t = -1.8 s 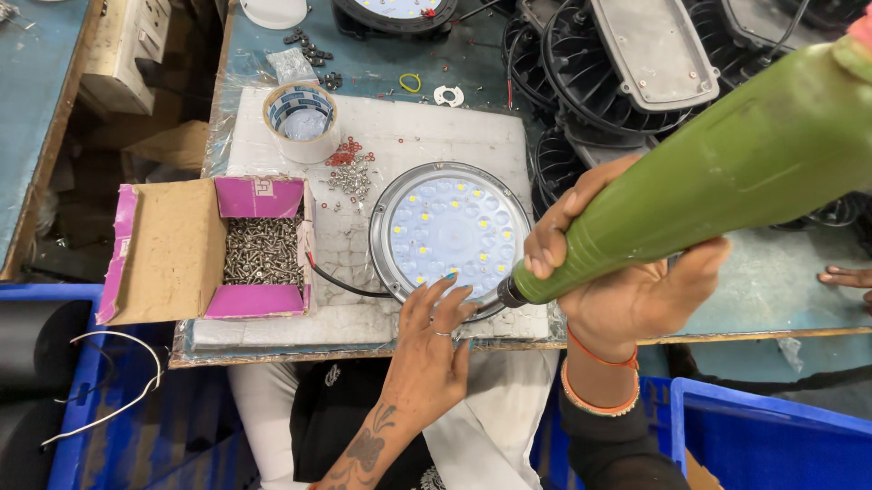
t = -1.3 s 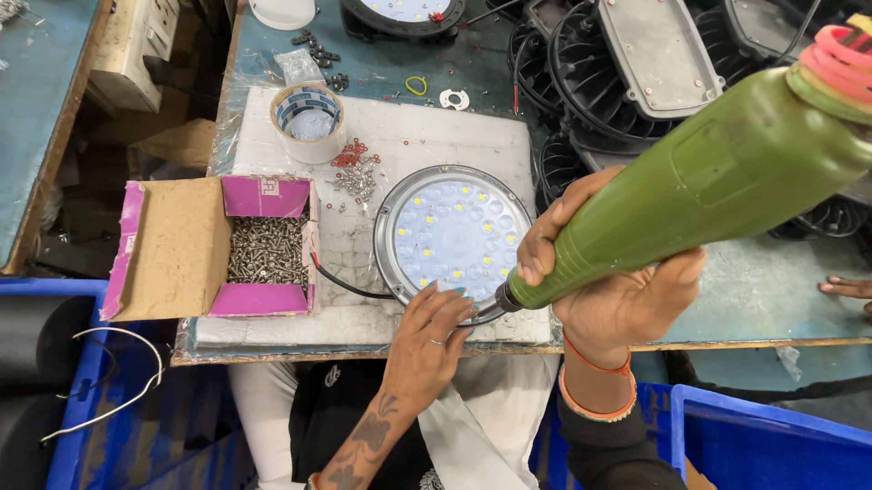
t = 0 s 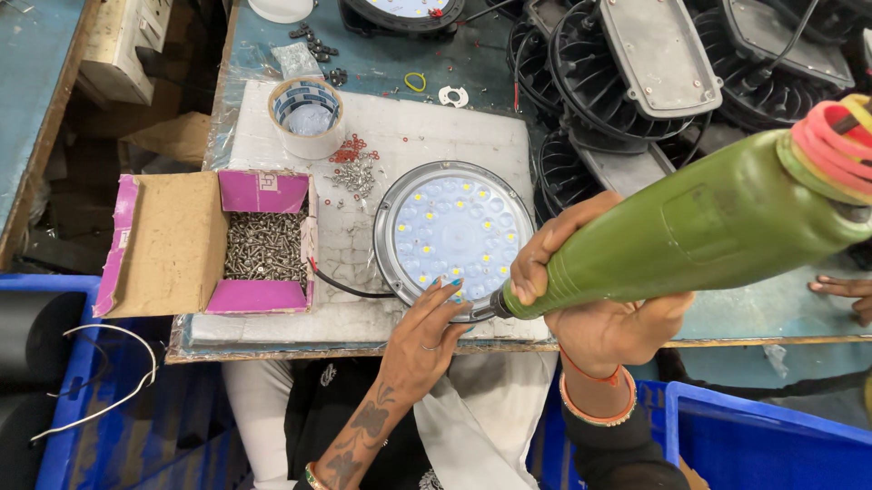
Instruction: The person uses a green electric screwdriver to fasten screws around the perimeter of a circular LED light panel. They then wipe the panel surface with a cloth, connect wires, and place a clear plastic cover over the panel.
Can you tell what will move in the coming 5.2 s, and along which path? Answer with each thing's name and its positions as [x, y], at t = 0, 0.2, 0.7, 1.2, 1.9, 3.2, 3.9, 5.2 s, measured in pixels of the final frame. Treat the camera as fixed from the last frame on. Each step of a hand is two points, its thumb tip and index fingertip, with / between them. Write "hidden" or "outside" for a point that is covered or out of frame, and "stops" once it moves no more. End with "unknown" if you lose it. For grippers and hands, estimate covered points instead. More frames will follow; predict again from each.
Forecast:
green electric screwdriver: [681, 231] [685, 207] [685, 188] [708, 178] [725, 201] [749, 181] [713, 174] [729, 205]
round LED light with clear cover: [454, 238] [450, 240] [447, 233] [447, 239] [446, 276] [446, 276] [446, 276] [461, 248]
left hand: [466, 326]/[465, 301] [466, 326]/[462, 301] [391, 177]/[361, 143] [394, 207]/[362, 178] [387, 338]/[349, 276] [342, 320]/[336, 304] [446, 345]/[449, 333] [459, 357]/[492, 319]
right hand: [703, 297]/[560, 241] [720, 271]/[580, 231] [775, 248]/[610, 229] [792, 247]/[625, 228] [816, 271]/[636, 245] [854, 250]/[641, 240] [854, 236]/[629, 222] [776, 288]/[613, 233]

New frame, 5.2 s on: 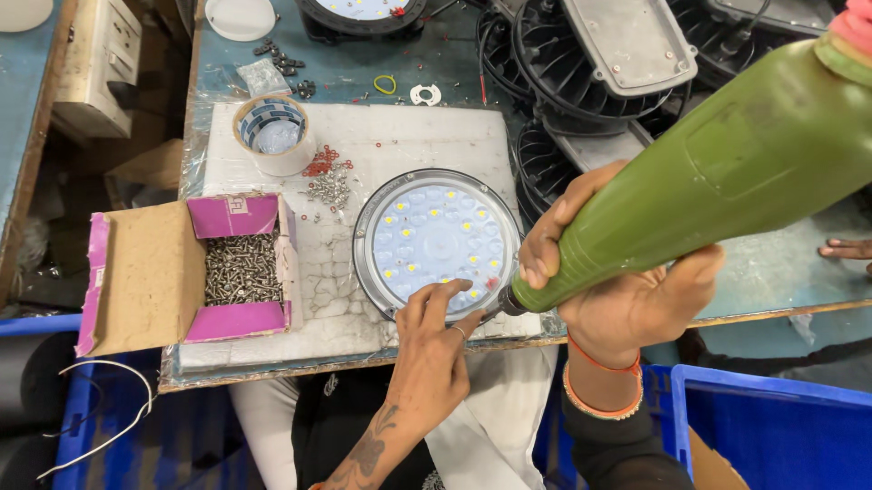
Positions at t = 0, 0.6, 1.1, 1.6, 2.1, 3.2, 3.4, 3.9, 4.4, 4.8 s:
green electric screwdriver: [695, 184] [671, 173] [660, 189] [672, 201] [680, 218] [688, 155] [681, 155] [684, 162] [687, 158] [639, 205]
round LED light with clear cover: [437, 248] [437, 243] [435, 246] [436, 240] [436, 246] [421, 237] [422, 241] [428, 239] [430, 252] [430, 252]
left hand: [452, 355]/[482, 314] [450, 353]/[478, 312] [451, 328]/[464, 287] [456, 321]/[470, 292] [454, 322]/[468, 291] [370, 239]/[343, 220] [374, 257]/[344, 230] [386, 255]/[329, 220] [349, 299]/[318, 255] [195, 317]/[196, 299]
right hand: [744, 270]/[584, 221] [705, 256]/[566, 212] [694, 260]/[553, 221] [703, 279]/[556, 235] [709, 276]/[560, 234] [799, 227]/[620, 194] [793, 225]/[620, 195] [801, 229]/[620, 205] [813, 233]/[626, 211] [752, 236]/[613, 224]

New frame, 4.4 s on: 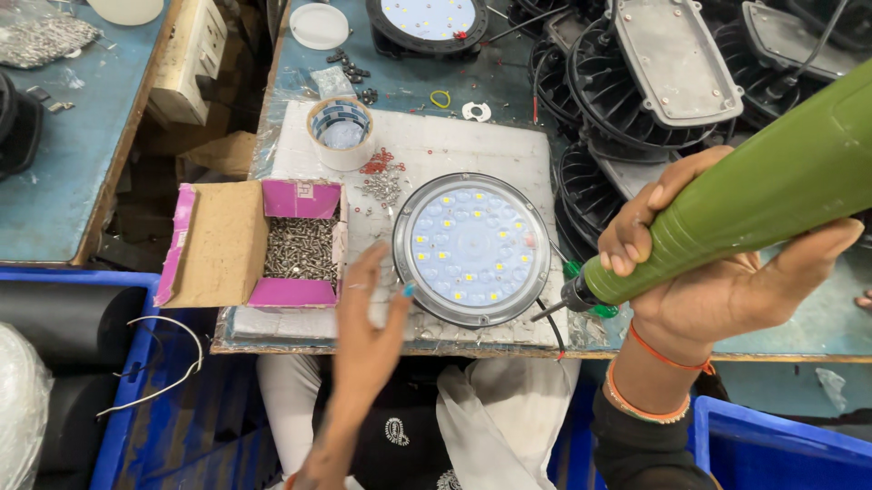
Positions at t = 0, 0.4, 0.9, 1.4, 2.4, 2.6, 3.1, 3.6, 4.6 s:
green electric screwdriver: [743, 191] [692, 230] [699, 229] [706, 222] [726, 193] [726, 195] [724, 193] [723, 199] [702, 202]
left hand: [399, 289]/[379, 245] [263, 284]/[267, 269] [308, 267]/[315, 266] [310, 261]/[308, 255] [479, 343]/[460, 298] [477, 342]/[463, 300] [478, 341]/[464, 299] [485, 334]/[476, 286] [484, 343]/[483, 293]
right hand: [859, 267]/[678, 235] [800, 264]/[663, 247] [809, 269]/[664, 247] [822, 267]/[659, 247] outside/[636, 242] [868, 258]/[632, 242] [865, 256]/[630, 242] [804, 280]/[621, 241] [723, 282]/[595, 228]

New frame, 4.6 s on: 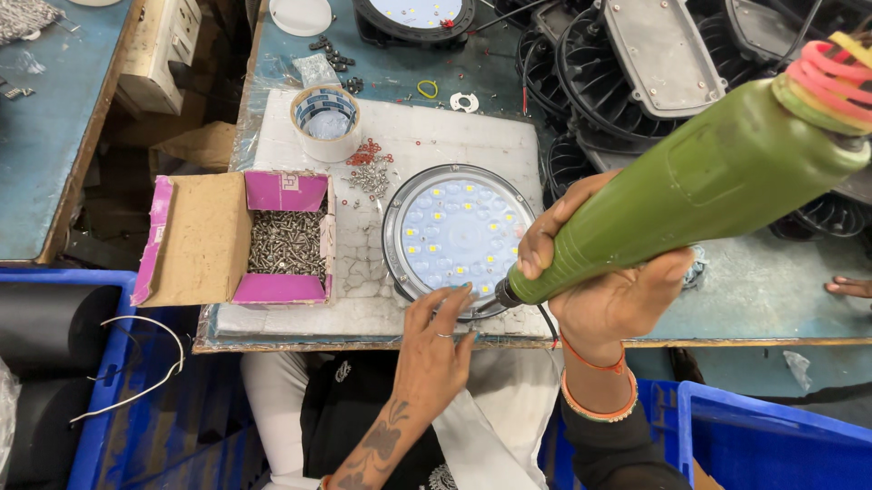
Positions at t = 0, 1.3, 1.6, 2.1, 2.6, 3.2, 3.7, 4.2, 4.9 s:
green electric screwdriver: [681, 188] [679, 204] [693, 245] [697, 163] [568, 115] [554, 123] [558, 60] [513, 4] [505, 3]
left hand: [469, 335]/[467, 285] [457, 322]/[471, 295] [468, 323]/[473, 306] [468, 322]/[477, 303] [468, 319]/[485, 293] [471, 321]/[487, 295] [470, 318]/[490, 295] stops
right hand: [703, 268]/[576, 217] [713, 277]/[569, 227] [738, 313]/[586, 254] [818, 210]/[626, 191] [612, 170]/[492, 156] [585, 184]/[474, 162] [592, 110]/[490, 102] [545, 38]/[467, 49] [538, 34]/[462, 48]

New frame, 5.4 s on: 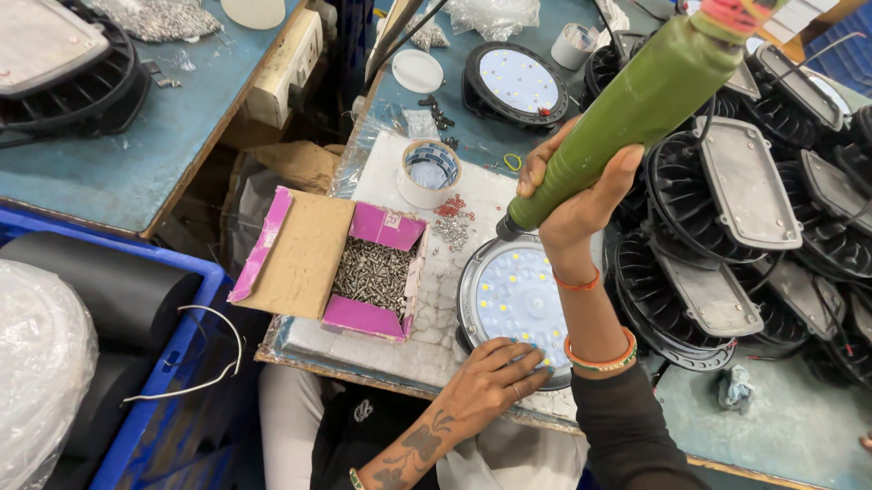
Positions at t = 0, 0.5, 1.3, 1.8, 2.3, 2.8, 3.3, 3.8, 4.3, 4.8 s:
green electric screwdriver: [620, 120] [676, 115] [698, 112] [686, 114] [676, 104] [682, 111] [726, 122] [757, 175] [757, 179] [807, 264]
left hand: [521, 387]/[543, 370] [517, 388]/[546, 372] [522, 378]/[548, 361] [523, 376]/[548, 358] [520, 376]/[548, 356] [521, 375]/[549, 356] [517, 372]/[545, 356] [516, 369]/[546, 355] [516, 366]/[546, 353] [505, 364]/[546, 352]
right hand: [649, 161]/[559, 152] [704, 143]/[628, 132] [720, 134]/[649, 129] [709, 133]/[641, 131] [708, 127]/[628, 125] [715, 139]/[634, 131] [766, 138]/[678, 136] [794, 191]/[706, 181] [779, 211]/[697, 187] [851, 303]/[737, 257]

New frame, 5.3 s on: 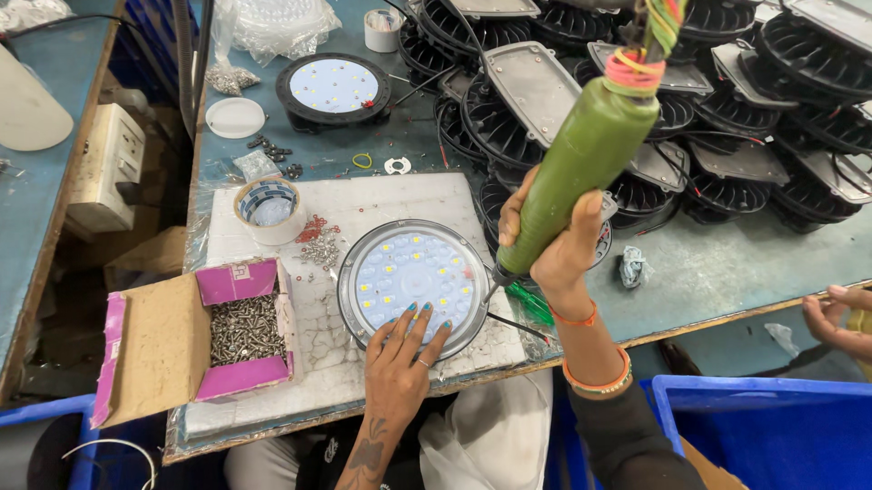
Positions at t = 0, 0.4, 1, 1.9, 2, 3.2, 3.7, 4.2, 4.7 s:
green electric screwdriver: [575, 170] [569, 174] [610, 130] [484, 60] [452, 63] outside outside stops
round LED light with clear cover: [413, 290] [413, 293] [414, 295] [566, 333] [636, 323] hidden hidden hidden hidden
left hand: [418, 349]/[444, 324] [413, 351]/[441, 322] [382, 307]/[360, 291] [511, 324]/[494, 302] [556, 313]/[539, 291] [489, 389]/[497, 375] [395, 329]/[395, 317] unknown
right hand: [606, 198]/[530, 194] [600, 201]/[525, 188] [702, 141]/[570, 183] outside/[503, 53] outside/[475, 59] [542, 37]/[508, 11] [412, 145]/[407, 148] [338, 95]/[338, 104] [329, 98]/[329, 105]

